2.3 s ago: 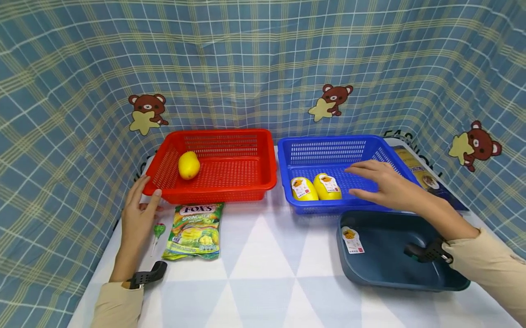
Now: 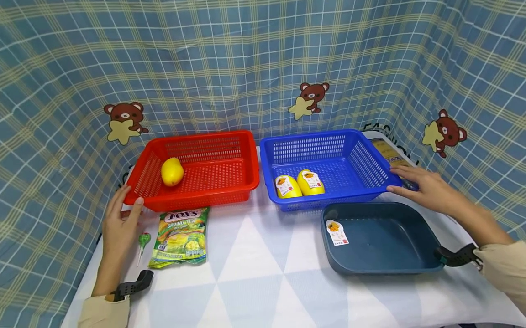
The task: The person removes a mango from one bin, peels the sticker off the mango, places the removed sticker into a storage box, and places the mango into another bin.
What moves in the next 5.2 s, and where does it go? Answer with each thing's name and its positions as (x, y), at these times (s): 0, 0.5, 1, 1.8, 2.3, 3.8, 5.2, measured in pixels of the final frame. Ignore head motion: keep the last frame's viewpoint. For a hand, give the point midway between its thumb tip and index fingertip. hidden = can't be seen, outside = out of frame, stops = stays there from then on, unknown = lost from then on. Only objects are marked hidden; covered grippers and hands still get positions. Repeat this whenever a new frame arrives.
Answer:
yellow mango: (311, 184) (311, 184) (311, 184) (311, 184) (311, 184) (315, 186) (299, 159)
white fruit label sticker: (311, 179) (311, 179) (311, 179) (311, 179) (311, 179) (317, 181) (295, 153)
left hand: (131, 193) (159, 178) (229, 167) (283, 149) (310, 141) (317, 182) (299, 156)

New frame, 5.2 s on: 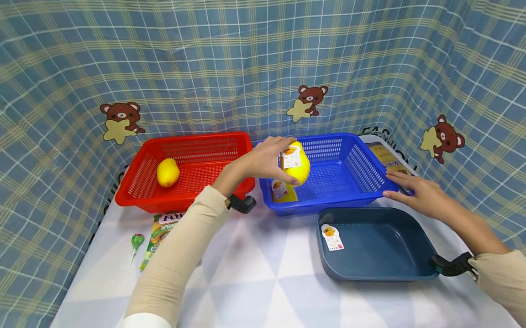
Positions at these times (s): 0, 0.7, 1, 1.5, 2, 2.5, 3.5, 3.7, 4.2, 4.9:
yellow mango: (296, 163) (266, 185) (255, 200) (248, 223) (245, 237) (244, 243) stops
white fruit label sticker: (292, 157) (259, 181) (248, 196) (242, 220) (240, 233) (239, 239) stops
left hand: (296, 159) (264, 182) (255, 197) (248, 219) (245, 233) (243, 240) stops
right hand: (384, 186) (384, 185) (385, 185) (385, 185) (385, 184) (385, 184) (365, 188) (355, 192) (328, 206) (284, 222)

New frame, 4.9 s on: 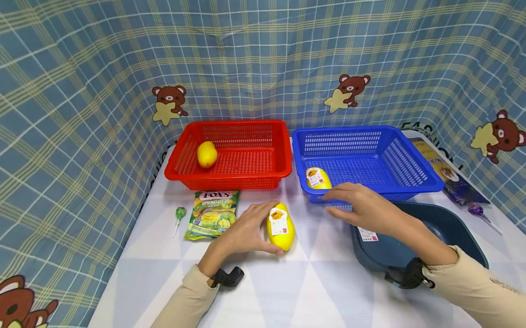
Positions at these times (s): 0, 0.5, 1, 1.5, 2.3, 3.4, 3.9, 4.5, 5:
white fruit label sticker: (279, 221) (278, 221) (279, 222) (277, 219) (368, 221) (390, 239) stops
right hand: (322, 208) (299, 218) (286, 216) (281, 214) (373, 215) (381, 220) (351, 213) (322, 211) (310, 215)

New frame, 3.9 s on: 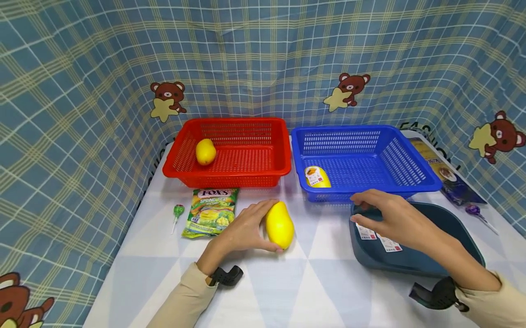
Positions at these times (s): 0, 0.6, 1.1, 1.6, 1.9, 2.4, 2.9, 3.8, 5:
left hand: (278, 225) (278, 225) (278, 225) (278, 225) (278, 225) (278, 225) (277, 225) (277, 223) (252, 198)
right hand: (350, 212) (321, 210) (309, 214) (298, 217) (294, 219) (290, 222) (285, 224) (277, 225) (278, 225)

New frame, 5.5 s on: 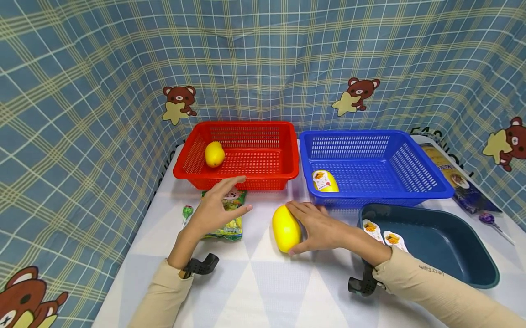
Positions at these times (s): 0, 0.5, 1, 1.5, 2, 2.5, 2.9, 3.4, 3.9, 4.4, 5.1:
yellow mango: (287, 229) (287, 229) (287, 229) (287, 229) (286, 229) (285, 230) (276, 206) (260, 156) (240, 134) (235, 140) (231, 156)
left hand: (245, 192) (230, 185) (216, 179) (203, 174) (183, 167) stops
right hand: (285, 229) (285, 228) (285, 229) (285, 229) (285, 229) (283, 229) (273, 205) (257, 156) (235, 132) (230, 137) (229, 154)

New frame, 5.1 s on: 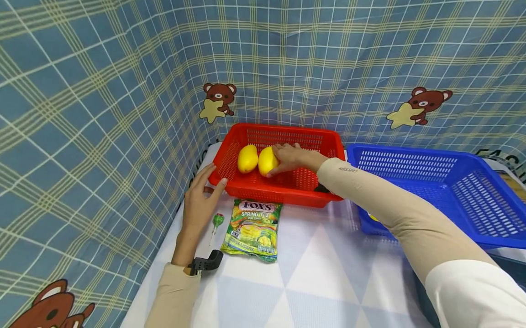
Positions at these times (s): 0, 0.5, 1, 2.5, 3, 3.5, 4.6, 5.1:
left hand: (218, 174) (218, 173) (219, 173) (220, 174) (220, 175) (220, 175) (302, 174) (387, 187)
right hand: (267, 160) (271, 145) (301, 150) (443, 205) (485, 219) (516, 224) outside outside

